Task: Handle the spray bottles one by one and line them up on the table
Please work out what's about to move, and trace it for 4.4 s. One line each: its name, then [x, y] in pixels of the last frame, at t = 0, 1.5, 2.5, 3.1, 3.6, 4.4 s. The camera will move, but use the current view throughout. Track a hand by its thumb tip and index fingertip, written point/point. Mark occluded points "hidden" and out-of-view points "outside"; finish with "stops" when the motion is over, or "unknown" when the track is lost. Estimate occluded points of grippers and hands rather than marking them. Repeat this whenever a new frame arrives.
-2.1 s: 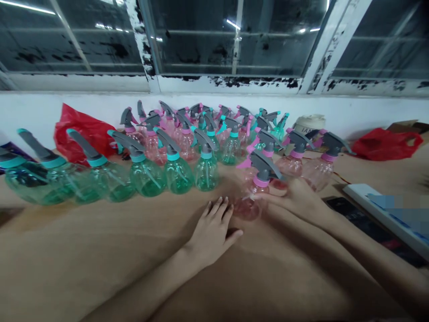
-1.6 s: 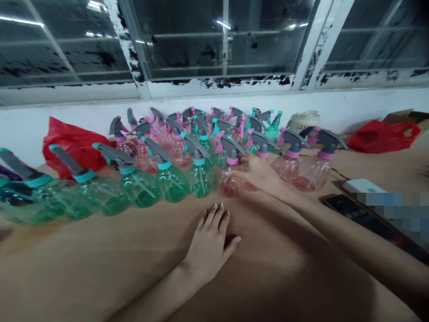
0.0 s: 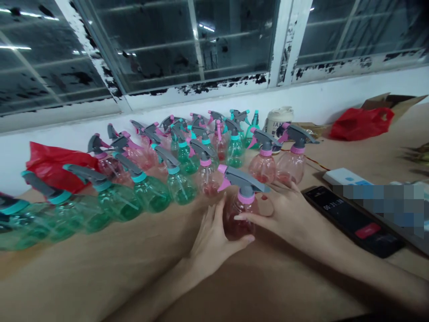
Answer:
pink spray bottle: [241, 208] [219, 199] stops
left hand: [246, 236]/[226, 194] [225, 244]/[215, 215] stops
right hand: [239, 216]/[248, 197] [214, 183]/[219, 190] [214, 187]/[208, 183] [213, 185]/[216, 190] [215, 184]/[213, 185] [214, 187]/[211, 184]

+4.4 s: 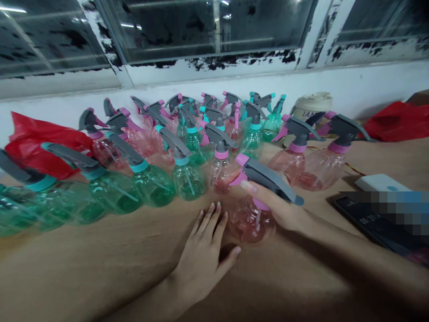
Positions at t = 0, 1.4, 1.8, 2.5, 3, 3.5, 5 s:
pink spray bottle: [257, 211] [255, 211] [255, 210] [261, 221] [279, 230] [279, 224] [256, 166]
left hand: [237, 248]/[228, 216] [236, 247]/[226, 216] [236, 246]/[227, 215] [237, 246]/[227, 215] [188, 268]/[184, 219] [244, 300]/[272, 280] [241, 269]/[255, 259]
right hand: [239, 188]/[232, 183] [239, 186]/[237, 185] [240, 185]/[240, 186] [244, 188]/[247, 197] [265, 207]/[259, 191] [269, 234]/[269, 214] [265, 168]/[276, 150]

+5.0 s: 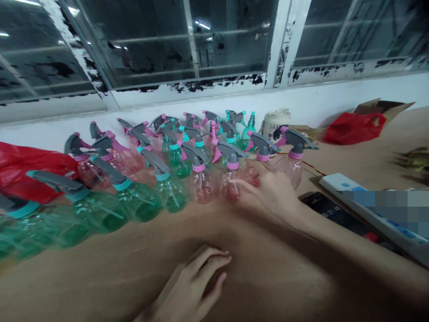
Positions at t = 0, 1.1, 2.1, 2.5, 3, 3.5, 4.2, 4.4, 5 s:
pink spray bottle: [260, 166] [271, 180] [227, 246] [219, 236] [219, 234] [215, 230] stops
left hand: [219, 273]/[232, 263] [240, 210]/[242, 193] [238, 274]/[220, 225] [215, 268]/[207, 223] [214, 264]/[209, 228] stops
right hand: [236, 179]/[246, 162] [264, 180]/[275, 168] [205, 226]/[201, 219] [204, 206]/[202, 205] [202, 209]/[198, 209] [202, 212]/[202, 207] [201, 209]/[217, 212] [200, 206]/[209, 212] [203, 208]/[206, 209]

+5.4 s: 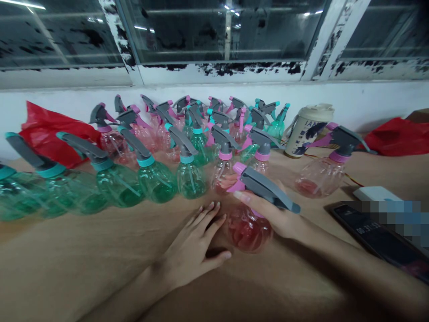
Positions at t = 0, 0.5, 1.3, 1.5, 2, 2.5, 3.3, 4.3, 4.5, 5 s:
right hand: [235, 196]/[228, 192] [237, 197]/[234, 195] [236, 190]/[227, 185] [236, 189]/[228, 184] [236, 190]/[232, 195] [242, 186]/[242, 199] [237, 191]/[229, 184] [238, 192]/[235, 191] [239, 192]/[231, 187] [237, 189]/[237, 194]

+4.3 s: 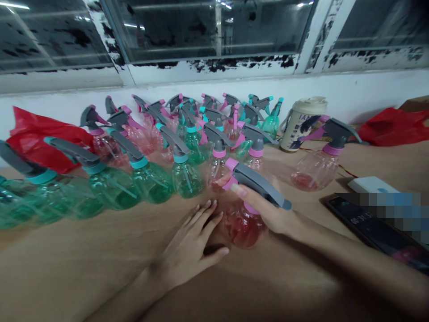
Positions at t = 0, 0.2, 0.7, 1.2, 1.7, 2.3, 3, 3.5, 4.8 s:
pink spray bottle: [248, 216] [248, 217] [249, 216] [250, 219] [251, 220] [299, 188] [287, 163] stops
pink spray bottle: [321, 164] [321, 164] [321, 164] [321, 164] [321, 164] [321, 164] [321, 164] [321, 164] [270, 211]
right hand: [230, 190]/[227, 189] [231, 190]/[224, 186] [229, 187]/[230, 192] [228, 195]/[233, 193] [234, 224]/[234, 184] [298, 186]/[297, 173] [283, 156]/[294, 150] [346, 161]/[342, 162] [271, 204]/[276, 211]

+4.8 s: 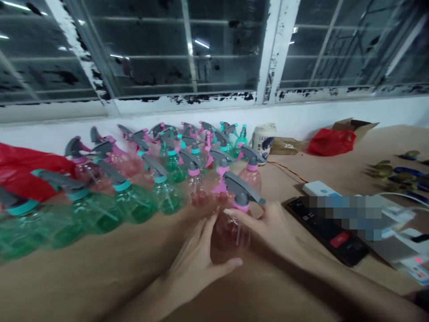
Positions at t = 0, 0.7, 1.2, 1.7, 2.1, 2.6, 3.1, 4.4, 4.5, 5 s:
pink spray bottle: [237, 219] [215, 230] [214, 224] [217, 226] [214, 226] stops
left hand: [233, 259]/[219, 209] [219, 257]/[206, 218] [193, 262]/[189, 224] [196, 264]/[192, 228] unknown
right hand: [229, 211]/[237, 217] [194, 223]/[193, 195] [201, 213]/[190, 211] [199, 210]/[197, 209] [195, 209]/[195, 212] [194, 212]/[195, 214] [190, 215]/[180, 204] [189, 216]/[183, 206] [190, 216]/[183, 207] [190, 216]/[180, 199]

